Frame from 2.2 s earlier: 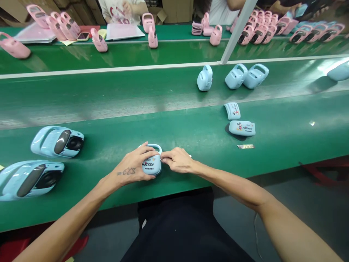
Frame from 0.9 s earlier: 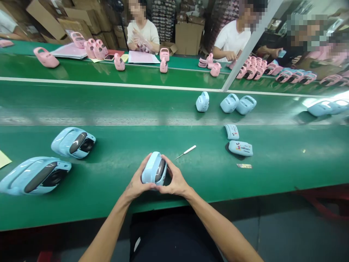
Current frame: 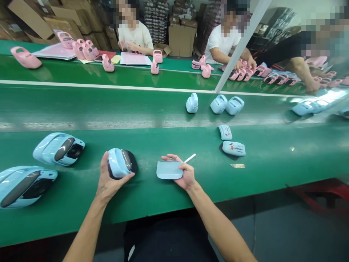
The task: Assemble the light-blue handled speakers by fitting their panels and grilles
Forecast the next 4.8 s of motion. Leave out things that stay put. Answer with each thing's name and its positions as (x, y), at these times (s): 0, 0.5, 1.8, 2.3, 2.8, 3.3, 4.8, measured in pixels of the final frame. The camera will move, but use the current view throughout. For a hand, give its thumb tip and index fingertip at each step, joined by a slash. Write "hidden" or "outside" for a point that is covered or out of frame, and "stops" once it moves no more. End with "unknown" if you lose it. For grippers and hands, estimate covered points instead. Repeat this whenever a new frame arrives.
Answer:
light-blue Mickey panel: (170, 170) (166, 171) (165, 167) (165, 167) (166, 167) (166, 167) (160, 166)
left hand: (132, 170)/(107, 151) (162, 173)/(159, 165) (162, 164)/(162, 164) (163, 164)/(162, 164) (165, 165)/(163, 163) (164, 164)/(161, 164) (155, 166)/(156, 163)
right hand: (175, 168)/(166, 155) (166, 169)/(167, 163) (171, 163)/(167, 165) (171, 164)/(167, 166) (172, 165)/(167, 165) (172, 169)/(168, 162) (169, 162)/(169, 163)

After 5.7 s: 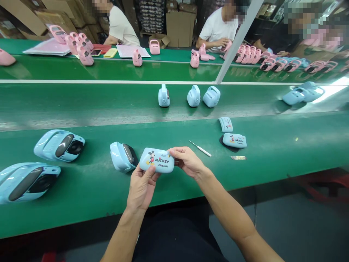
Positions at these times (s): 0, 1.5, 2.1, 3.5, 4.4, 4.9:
light-blue Mickey panel: (156, 161) (156, 167) (161, 160) (143, 176) (150, 170) (173, 166)
left hand: (155, 164)/(150, 157) (161, 163)/(159, 158) (161, 155)/(161, 152) (151, 167)/(150, 166) (147, 160)/(145, 161) (168, 158)/(166, 157)
right hand: (169, 150)/(165, 156) (162, 157)/(160, 156) (162, 153)/(160, 153) (153, 190)/(145, 156) (151, 196)/(143, 154) (179, 171)/(164, 155)

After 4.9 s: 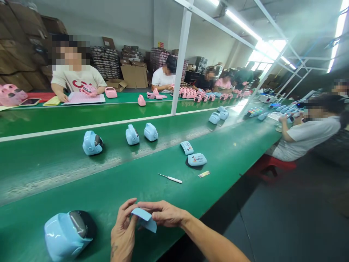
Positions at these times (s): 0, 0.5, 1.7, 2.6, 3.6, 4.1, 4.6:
light-blue handled speaker: (69, 234) (69, 234) outside (109, 220) hidden hidden (100, 203)
light-blue Mickey panel: (144, 219) (186, 145) (187, 148) stops
black grille sheet: hidden hidden outside (113, 222) (141, 208) (171, 191) (171, 192)
left hand: (137, 210)/(137, 208) (143, 220)/(141, 217) outside (93, 213)/(89, 227) unknown
right hand: (150, 223)/(133, 208) (183, 142)/(187, 137) outside/(53, 228) (143, 202)/(144, 191) (147, 202)/(149, 189) (173, 189)/(170, 175) (172, 187)/(171, 174)

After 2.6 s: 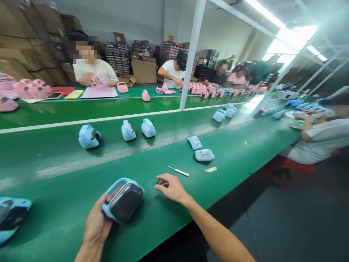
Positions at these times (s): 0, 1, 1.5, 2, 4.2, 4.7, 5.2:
light-blue handled speaker: (123, 201) hidden hidden (116, 185) stops
black grille sheet: (127, 203) (151, 193) (178, 182) (178, 183) hidden (199, 143) hidden
stack of light-blue Mickey panels: (195, 143) (195, 143) (195, 143) (195, 143) (201, 135) (200, 136) (199, 146)
right hand: (153, 188)/(153, 179) (157, 188)/(158, 178) (180, 180)/(177, 167) (179, 178)/(179, 167) (199, 133)/(197, 134) (197, 136)/(197, 133) (197, 138)/(200, 130)

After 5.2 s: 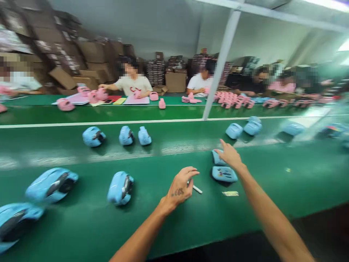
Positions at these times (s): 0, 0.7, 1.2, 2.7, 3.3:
light-blue handled speaker: (121, 188) (27, 205) outside outside outside
white-handled screwdriver: (195, 188) (177, 191) (181, 190) (178, 190) (178, 186)
light-blue handled speaker: (94, 137) (94, 137) (94, 137) (15, 175) (22, 173)
light-blue handled speaker: (127, 136) (127, 136) (127, 136) (127, 136) (72, 134)
left hand: (189, 181)/(198, 175) (0, 200)/(6, 190) outside (26, 177)/(11, 181) (100, 130)/(98, 130)
right hand: (214, 150)/(220, 142) (183, 186)/(184, 183) (186, 188)/(188, 191) (186, 193)/(187, 188) (183, 187)/(183, 185)

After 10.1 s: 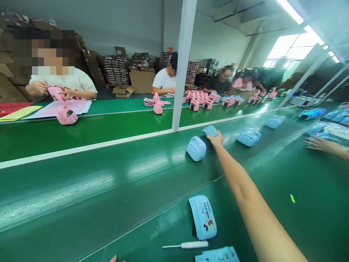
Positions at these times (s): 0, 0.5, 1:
stack of light-blue panels with black grilles: (207, 148) (213, 190) outside

